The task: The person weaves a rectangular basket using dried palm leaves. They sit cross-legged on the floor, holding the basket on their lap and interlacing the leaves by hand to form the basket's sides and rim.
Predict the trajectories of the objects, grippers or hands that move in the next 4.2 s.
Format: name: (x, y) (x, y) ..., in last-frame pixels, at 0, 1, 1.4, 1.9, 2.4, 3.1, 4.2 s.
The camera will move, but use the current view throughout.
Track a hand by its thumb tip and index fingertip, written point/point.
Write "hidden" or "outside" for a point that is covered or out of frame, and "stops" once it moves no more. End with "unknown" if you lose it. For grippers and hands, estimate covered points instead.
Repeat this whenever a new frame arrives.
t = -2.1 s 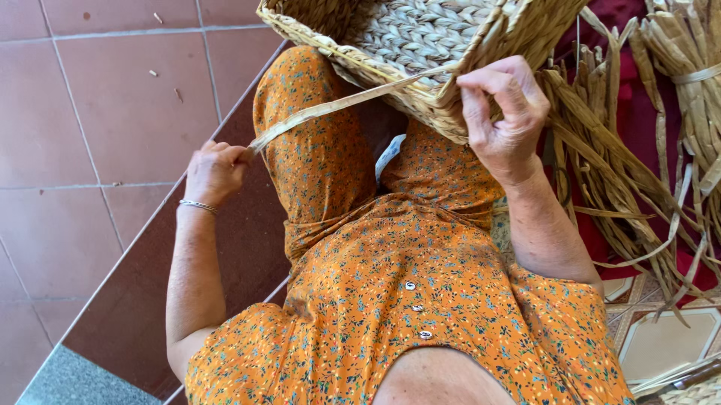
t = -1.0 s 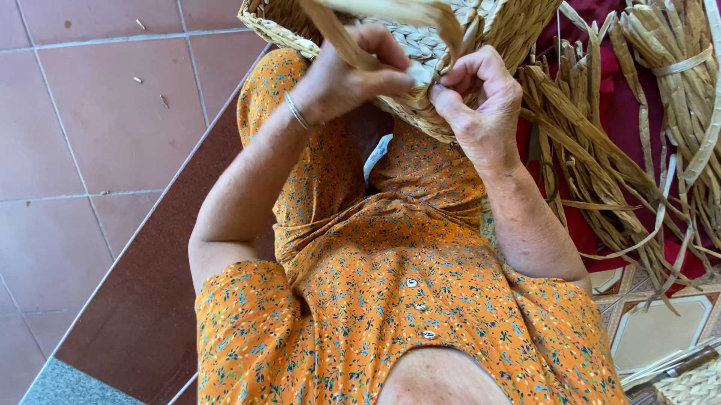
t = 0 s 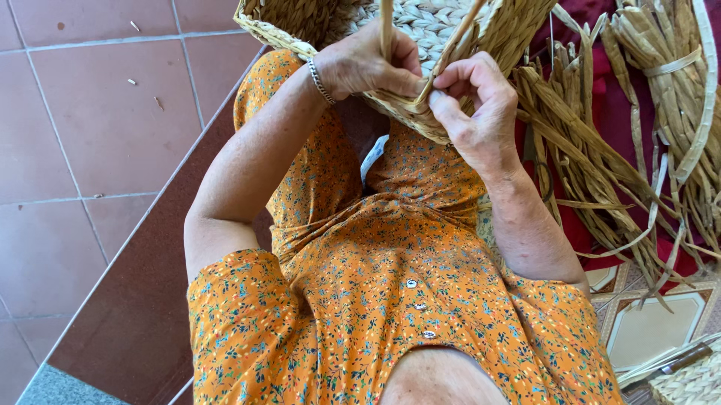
dried palm leaf strip: (386, 17) (376, 21) (365, 27) (469, 163) (466, 173) (435, 129) (420, 168)
left hand: (422, 91)/(413, 82) (417, 90)/(415, 82) (423, 85)/(419, 81) (419, 84)/(424, 64) (414, 82)/(418, 74) (416, 101)/(412, 90) (412, 98)/(403, 89)
right hand: (435, 93)/(441, 84) (430, 90)/(432, 86) (459, 119)/(462, 120) (528, 230)/(530, 234) (518, 248)/(518, 249) (434, 148)/(439, 157) (442, 149)/(437, 161)

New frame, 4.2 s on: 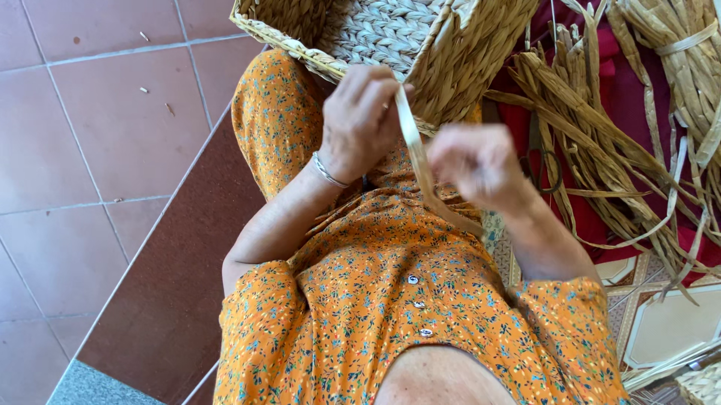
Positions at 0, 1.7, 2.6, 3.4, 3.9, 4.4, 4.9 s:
dried palm leaf strip: (419, 163) hidden (345, 30) (345, 35) (375, 37) (494, 159) (462, 153)
right hand: (437, 144)/(435, 156) (409, 114)/(415, 90) (422, 100)/(421, 85) (417, 90)/(420, 86) (466, 128)/(465, 133) (591, 221)/(592, 224) (537, 204)/(533, 177)

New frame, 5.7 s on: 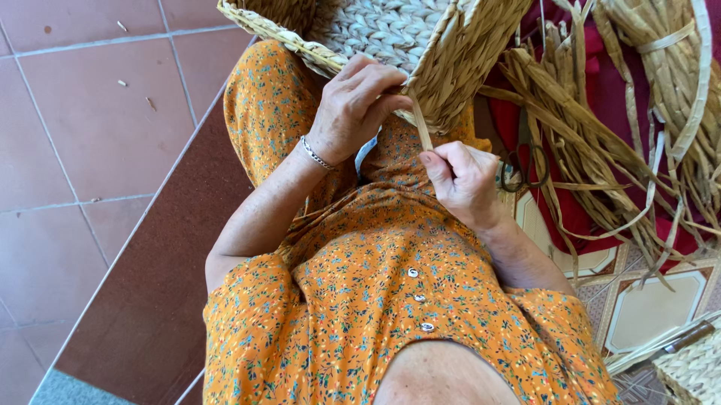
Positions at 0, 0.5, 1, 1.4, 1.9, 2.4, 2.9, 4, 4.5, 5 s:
rectangular woven basket: (381, 34) (383, 31) outside (355, 20) (342, 15) (331, 28) (341, 24) (331, 19) (332, 20) (337, 23)
dried palm leaf strip: (424, 133) (372, 162) (316, 60) (327, 42) outside outside outside outside outside outside
left hand: (413, 100)/(404, 72) (370, 56)/(371, 43) outside/(356, 11) outside outside outside outside outside outside outside
right hand: (422, 150)/(437, 157) (409, 134)/(433, 99) (464, 60)/(522, 4) outside outside outside outside outside outside (611, 54)/(610, 63)

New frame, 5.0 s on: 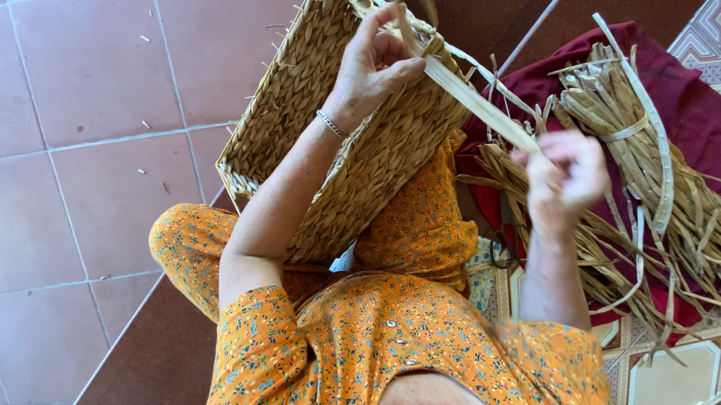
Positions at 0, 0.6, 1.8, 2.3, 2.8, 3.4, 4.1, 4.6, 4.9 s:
dried palm leaf strip: (467, 98) (466, 125) (337, 46) hidden hidden (339, 15) (333, 36) (434, 76) (473, 135)
left hand: (420, 64)/(409, 11) (416, 63)/(423, 34) outside/(345, 4) unknown
right hand: (548, 148)/(548, 154) (507, 201)/(530, 168) (420, 61)/(421, 36) (422, 64)/(426, 41) (421, 63)/(428, 34) (416, 61)/(427, 56) (419, 63)/(424, 57) (506, 125)/(506, 127) (544, 207)/(545, 211)

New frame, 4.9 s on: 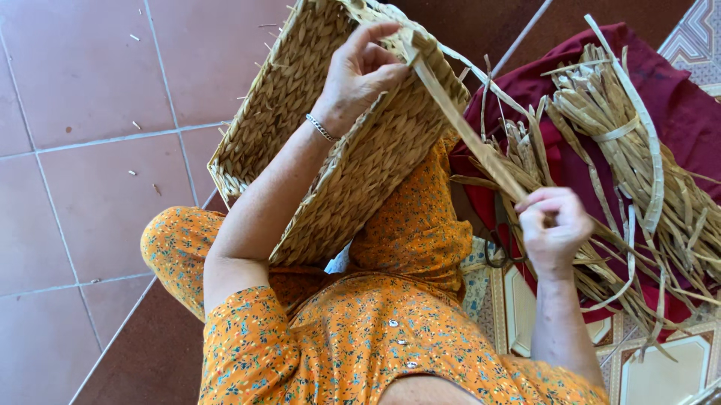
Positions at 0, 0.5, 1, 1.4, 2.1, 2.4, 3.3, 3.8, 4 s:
dried palm leaf strip: (464, 133) (429, 127) (423, 103) (332, 102) hidden hidden (364, 28) (352, 28) (373, 27)
left hand: (402, 69)/(396, 28) (407, 70)/(408, 54) (408, 79)/(408, 44) (366, 37)/(379, 32) unknown
right hand: (534, 203)/(535, 207) (446, 147)/(450, 118) (418, 130)/(429, 140) (429, 55)/(428, 31) (416, 68)/(424, 38) (417, 71)/(425, 38) (410, 66)/(425, 31) (410, 66)/(432, 60) (409, 68)/(420, 62)

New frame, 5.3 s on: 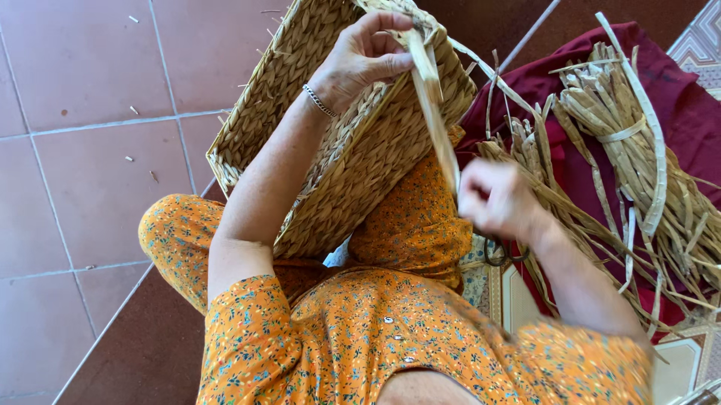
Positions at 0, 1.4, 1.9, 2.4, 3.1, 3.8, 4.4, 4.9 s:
dried palm leaf strip: (434, 113) (327, 100) (335, 71) (343, 45) (351, 53) (354, 60) (368, 45) (407, 82)
left hand: (411, 60)/(412, 29) (390, 47)/(392, 60) unknown
right hand: (468, 194)/(471, 195) (424, 62)/(430, 42) (405, 82)/(434, 26) (415, 81)/(435, 28) (410, 83)/(439, 27) (404, 81)/(441, 29) (406, 84)/(416, 79) (466, 146)/(472, 150)

